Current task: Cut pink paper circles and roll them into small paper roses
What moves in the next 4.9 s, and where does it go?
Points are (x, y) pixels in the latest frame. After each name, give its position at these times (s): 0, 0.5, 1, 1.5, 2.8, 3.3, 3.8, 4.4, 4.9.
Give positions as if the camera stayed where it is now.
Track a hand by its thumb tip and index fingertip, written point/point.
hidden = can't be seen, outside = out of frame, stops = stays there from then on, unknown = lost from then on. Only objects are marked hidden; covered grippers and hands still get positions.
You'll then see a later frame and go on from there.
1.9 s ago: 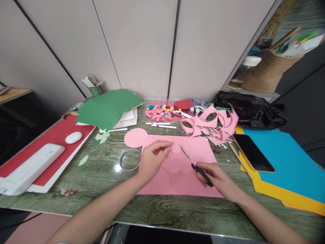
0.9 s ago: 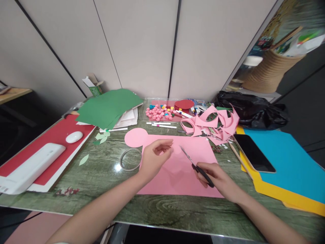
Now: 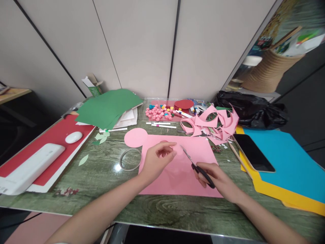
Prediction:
right hand: (195, 171)/(200, 182) (196, 171)/(203, 182) (197, 172)/(205, 182) (195, 172)/(203, 183) (197, 172)/(206, 184) (197, 172)/(205, 185) (197, 173)/(205, 185) (196, 172)/(205, 184) (198, 173)/(207, 184)

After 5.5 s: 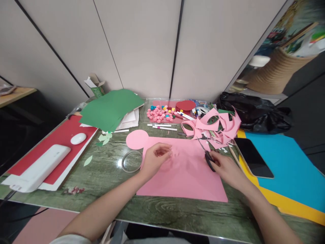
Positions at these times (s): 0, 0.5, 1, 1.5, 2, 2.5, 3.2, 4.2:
black-handled scissors: (207, 155) (207, 149) (207, 149) (207, 145) stops
left hand: (171, 153)/(171, 148) (168, 149)/(169, 146) (171, 152)/(171, 151) (174, 155)/(171, 146) (164, 143)/(166, 138) (167, 144)/(171, 144) (167, 143)/(171, 145) (165, 145)/(163, 142)
right hand: (207, 159)/(209, 163) (207, 157)/(211, 148) (208, 157)/(212, 147) (189, 155)/(187, 151) (189, 154)/(182, 152) (184, 160)/(174, 159) (171, 151)/(174, 155) (183, 144)/(183, 147)

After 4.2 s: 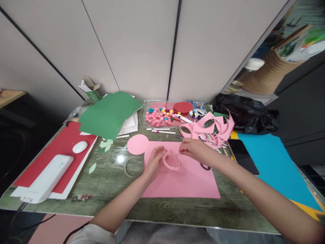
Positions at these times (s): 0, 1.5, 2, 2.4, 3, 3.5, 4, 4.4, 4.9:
spiral-cut pink paper circle: (171, 161) (176, 160) (177, 162) (179, 162) (176, 166) stops
left hand: (165, 151)/(163, 148) (176, 160)/(175, 149) (167, 170)/(169, 161) (171, 181)/(173, 166) (174, 184)/(173, 164) (174, 175)/(174, 159) (176, 184)/(177, 167) (176, 184)/(176, 167) (167, 178)/(169, 169)
right hand: (182, 151)/(182, 154) (182, 160)/(181, 157) (183, 158)/(180, 155) (187, 155)/(182, 153) (184, 179)/(181, 166) (188, 185)/(184, 174) (198, 178)/(193, 168) (197, 170)/(190, 161) (190, 161)/(190, 160)

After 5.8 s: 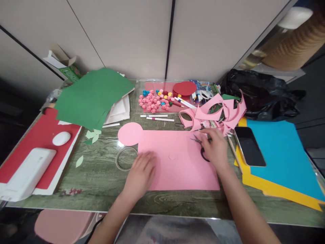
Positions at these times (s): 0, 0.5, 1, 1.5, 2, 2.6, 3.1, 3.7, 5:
thin roll of tape: (127, 159) (127, 159) (127, 160) (136, 156) (172, 167) (162, 156) (161, 156) (161, 156) (167, 155)
left hand: (153, 167)/(157, 159) (167, 174)/(170, 163) (131, 155)/(130, 155) (137, 167)/(139, 164) (173, 182)/(174, 169) (169, 173)/(173, 169) (168, 170)/(171, 166) (168, 171)/(173, 166) (172, 171)/(176, 167)
right hand: (202, 135)/(200, 133) (168, 131)/(164, 129) (187, 152)/(184, 147) (193, 164)/(190, 161) (180, 166)/(170, 161) (181, 166)/(175, 161) (178, 165)/(176, 156) (177, 164)/(176, 161) (183, 164)/(186, 160)

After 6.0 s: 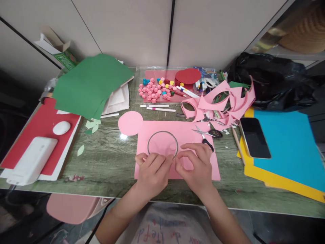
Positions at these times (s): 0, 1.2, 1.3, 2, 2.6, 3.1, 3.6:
thin roll of tape: (162, 146) (128, 145) stops
small white piece of tape: hidden (182, 160) (181, 161) (179, 159) (186, 168) (183, 150) (173, 148)
left hand: (167, 160)/(173, 156) (180, 161)/(180, 163) (181, 163)/(181, 165) (175, 165)/(181, 162) (182, 177)/(187, 169) (172, 172)/(182, 161) (166, 160)/(172, 151)
right hand: (178, 156)/(179, 158) (190, 169)/(183, 161) (188, 170)/(182, 162) (186, 164)/(185, 163) (188, 169)/(188, 170) (187, 150)/(187, 152) (176, 145)/(176, 149)

